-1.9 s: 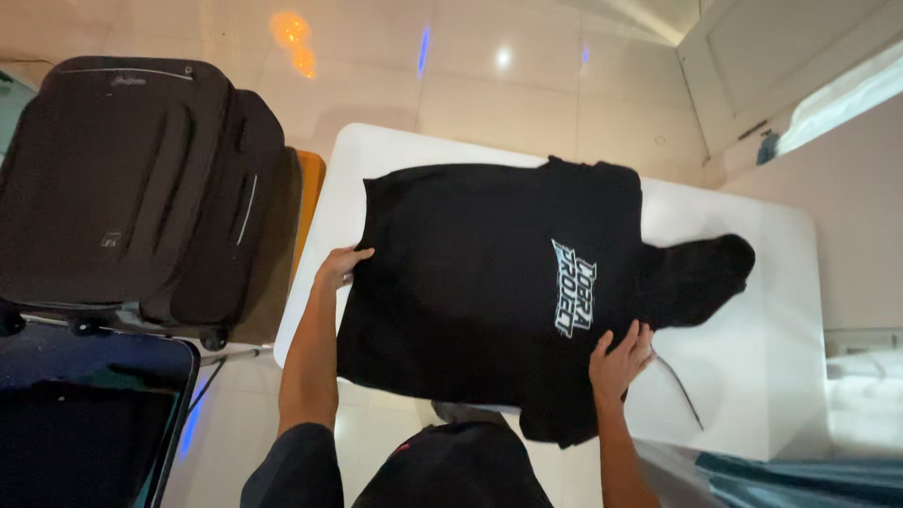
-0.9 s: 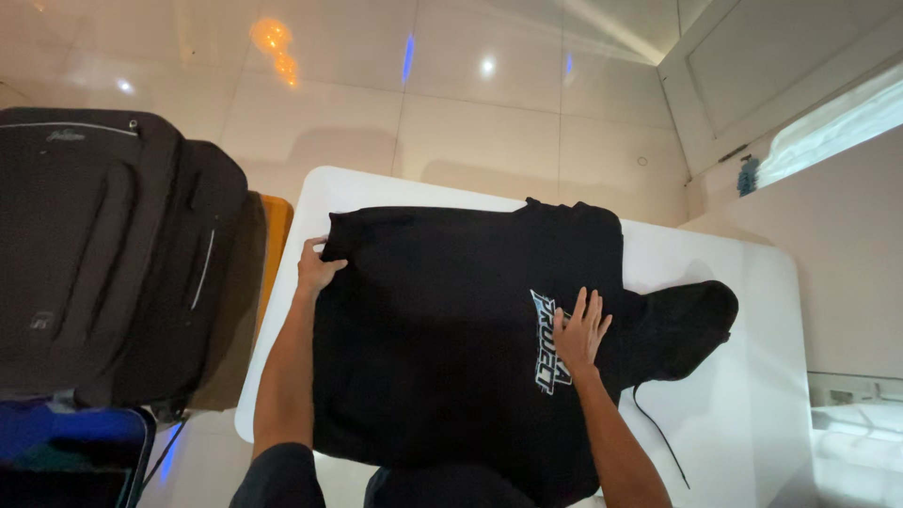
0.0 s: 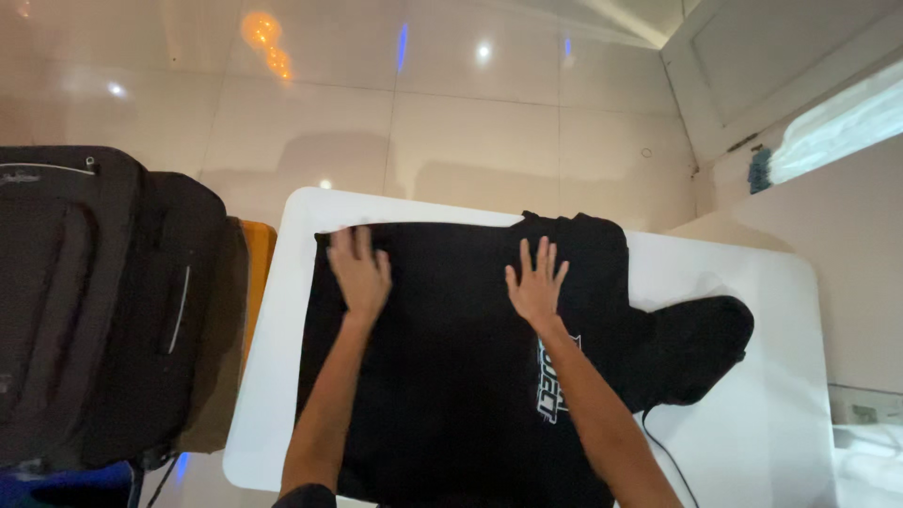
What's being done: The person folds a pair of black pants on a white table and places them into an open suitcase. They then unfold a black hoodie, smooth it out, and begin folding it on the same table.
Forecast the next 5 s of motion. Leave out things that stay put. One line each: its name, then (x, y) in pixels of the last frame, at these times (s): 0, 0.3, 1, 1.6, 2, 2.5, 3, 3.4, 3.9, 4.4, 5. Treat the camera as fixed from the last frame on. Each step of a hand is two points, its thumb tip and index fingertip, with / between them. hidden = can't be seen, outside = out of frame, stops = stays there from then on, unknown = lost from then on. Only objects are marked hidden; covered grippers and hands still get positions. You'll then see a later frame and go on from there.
black hoodie with printed logo: (483, 360) (486, 351) (483, 344) (486, 343) (487, 345) (475, 362) (471, 385) (478, 403) (470, 416) (472, 419) (472, 431)
left hand: (377, 255)/(360, 230) (414, 264)/(397, 229) (404, 228)/(382, 199) (410, 227)/(391, 191) (450, 278)/(448, 246) (380, 295)/(358, 263) (390, 409)/(372, 376) (377, 492)/(356, 458) outside/(257, 501) outside/(285, 507) outside
right hand: (509, 267)/(526, 240) (522, 267)/(529, 237) (568, 258)/(582, 232) (562, 266)/(574, 242) (544, 290)/(555, 263) (586, 338)/(617, 320) (531, 434)/(540, 406) (520, 495)/(543, 472) outside outside outside

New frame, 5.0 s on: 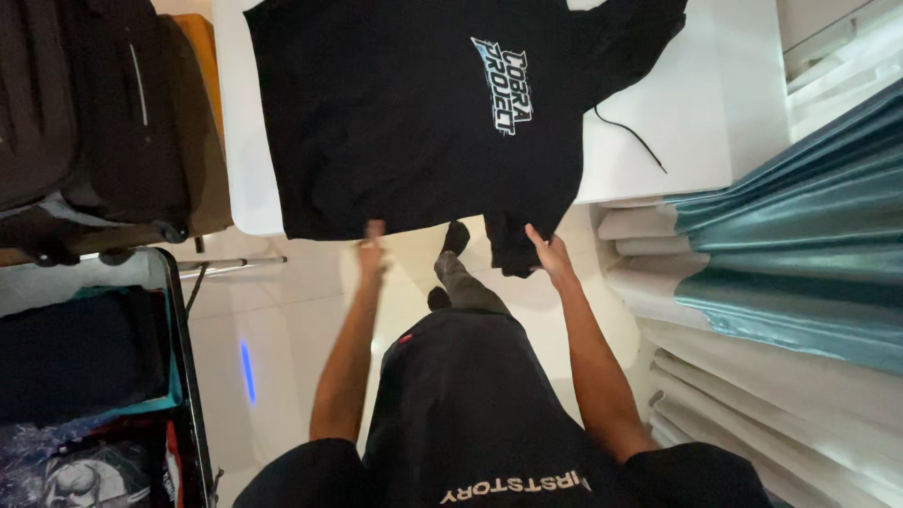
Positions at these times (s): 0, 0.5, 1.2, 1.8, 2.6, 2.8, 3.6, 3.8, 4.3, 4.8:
black hoodie with printed logo: (440, 102) (443, 100) (442, 119) (457, 107) (450, 91) (450, 93) (450, 81) (446, 77) (447, 85) (443, 98)
left hand: (379, 221)/(375, 231) (508, 235)/(498, 236) (492, 229)/(490, 236) (400, 172)/(400, 181) (397, 204)/(392, 190) (386, 204)/(391, 190) (334, 155)/(350, 136) (325, 151)/(343, 131) (326, 201)/(336, 176) (320, 228)/(328, 212)
right hand: (527, 227)/(530, 232) (567, 212)/(563, 218) (563, 226)/(555, 225) (579, 199)/(584, 198) (498, 231)/(536, 205) (501, 212)/(525, 194) (546, 181)/(572, 149) (538, 193)/(587, 168) (551, 235)/(555, 231) (555, 271)/(557, 268)

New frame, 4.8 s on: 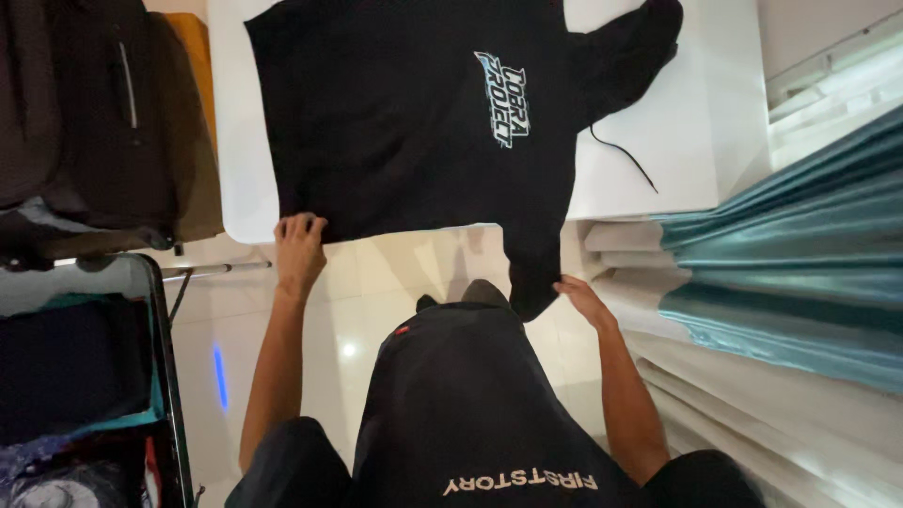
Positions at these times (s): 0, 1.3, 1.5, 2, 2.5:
black hoodie with printed logo: (443, 110) (449, 50) (448, 41) (441, 30) (443, 29)
left hand: (315, 237)/(324, 221) (313, 113)/(269, 103) (291, 113)/(279, 120) (271, 108)/(265, 113) (386, 70)/(380, 53)
right hand: (550, 285)/(552, 282) (586, 58)/(594, 74) (565, 120)/(595, 103) outside unknown

